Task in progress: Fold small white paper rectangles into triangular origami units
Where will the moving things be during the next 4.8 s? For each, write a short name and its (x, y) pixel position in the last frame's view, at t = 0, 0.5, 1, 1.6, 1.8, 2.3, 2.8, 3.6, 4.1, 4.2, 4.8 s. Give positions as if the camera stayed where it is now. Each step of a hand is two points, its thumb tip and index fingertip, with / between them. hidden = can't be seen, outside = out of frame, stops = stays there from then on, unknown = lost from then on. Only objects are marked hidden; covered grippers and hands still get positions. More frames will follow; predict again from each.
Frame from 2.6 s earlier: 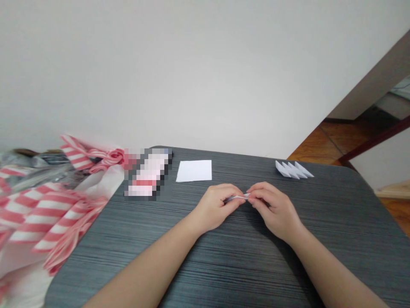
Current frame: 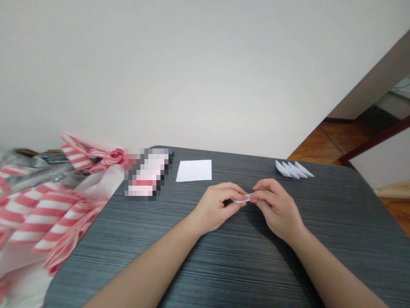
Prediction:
folded white paper triangle: (245, 198) (246, 197) (245, 197) (244, 198) (243, 198) (240, 203) (238, 207) (237, 213) (239, 208) (241, 206) (242, 202)
left hand: (245, 203)/(250, 204) (243, 200)/(249, 201) (245, 201)/(250, 200) (243, 200)/(245, 206) (242, 202)/(247, 202) (244, 201)/(243, 209) (246, 201)/(244, 207) (245, 206)/(243, 215) (246, 200)/(246, 207) stops
right hand: (256, 197)/(249, 202) (254, 197)/(252, 195) (254, 198)/(251, 200) (253, 200)/(251, 199) (250, 201)/(249, 205) (250, 200)/(247, 200) (255, 203)/(246, 206) (250, 201)/(251, 216) (252, 203)/(255, 214) stops

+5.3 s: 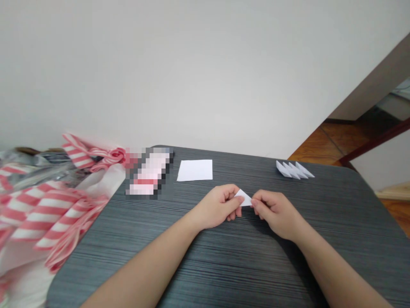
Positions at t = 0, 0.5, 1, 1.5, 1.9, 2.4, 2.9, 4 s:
folded white paper triangle: (243, 199) (243, 198) (243, 198) (245, 211) (243, 237) (243, 237) (243, 232) (246, 208)
left hand: (246, 198)/(242, 207) (245, 196)/(243, 206) (242, 189)/(245, 205) (247, 208)/(252, 205) (246, 202)/(244, 205) (243, 195)/(240, 198) (242, 195)/(240, 197) (245, 204)/(245, 206)
right hand: (252, 202)/(256, 213) (253, 202)/(257, 212) (254, 199)/(257, 210) (249, 204)/(256, 218) (250, 203)/(251, 214) (242, 231)/(242, 224) (245, 227)/(248, 222) (251, 202)/(250, 197)

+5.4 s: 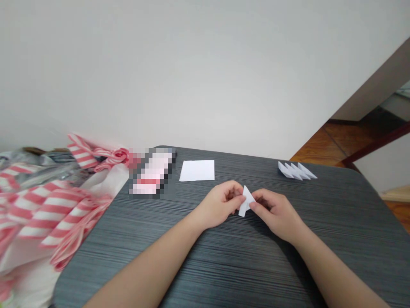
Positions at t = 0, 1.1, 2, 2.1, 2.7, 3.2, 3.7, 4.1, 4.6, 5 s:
left hand: (246, 199)/(244, 200) (246, 198)/(248, 201) (246, 198)/(249, 202) (246, 198)/(249, 202) (246, 198)/(250, 202) (246, 198)/(248, 204) (243, 198)/(249, 194) (242, 199)/(252, 196) stops
right hand: (251, 203)/(248, 205) (257, 198)/(253, 196) (260, 196)/(256, 191) (261, 196)/(258, 190) (259, 197)/(255, 191) (258, 198)/(256, 196) (256, 198)/(256, 198) (256, 197)/(254, 198) (258, 196)/(258, 196) (257, 196)/(255, 195)

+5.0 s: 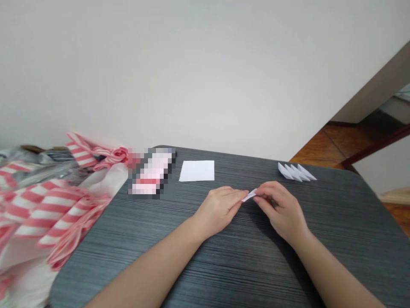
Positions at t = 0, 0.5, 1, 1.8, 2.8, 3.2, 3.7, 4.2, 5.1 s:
folded white paper triangle: (250, 195) (250, 197) (250, 199) (250, 199) (251, 198) (251, 197) (252, 196) (250, 198) (243, 204)
left hand: (243, 201)/(253, 197) (244, 202)/(257, 196) (243, 203)/(258, 198) (244, 203)/(257, 198) (244, 204)/(256, 197) (244, 203)/(256, 196) (243, 202)/(253, 194) (245, 203)/(252, 197) (248, 205)/(248, 215)
right hand: (257, 197)/(255, 196) (258, 197)/(254, 200) (258, 197)/(257, 199) (259, 198)/(254, 200) (260, 197)/(256, 201) (260, 196)/(259, 199) (262, 196)/(260, 193) (257, 199)/(256, 202) (254, 203)/(251, 205)

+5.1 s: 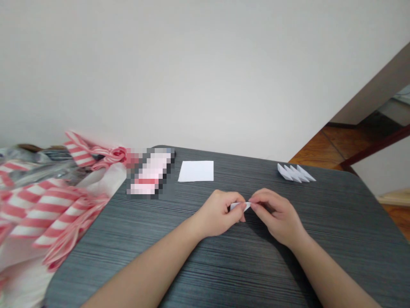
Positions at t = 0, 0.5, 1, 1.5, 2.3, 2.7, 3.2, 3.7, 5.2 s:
folded white paper triangle: (242, 206) (238, 213) (236, 215) (241, 210) (242, 209) (245, 201) (249, 194) (249, 194) (249, 197)
left hand: (247, 207)/(246, 217) (249, 205)/(246, 214) (249, 205)/(244, 219) (248, 209)/(245, 219) (247, 204)/(245, 213) (246, 196)/(245, 204) (242, 193)/(238, 201) (240, 193)/(238, 202) (241, 196)/(240, 204)
right hand: (253, 205)/(250, 207) (256, 209)/(246, 212) (252, 214)/(243, 216) (252, 206)/(254, 219) (251, 208)/(254, 220) (256, 204)/(259, 215) (261, 199)/(265, 212) (260, 200)/(262, 212) (260, 201)/(264, 215)

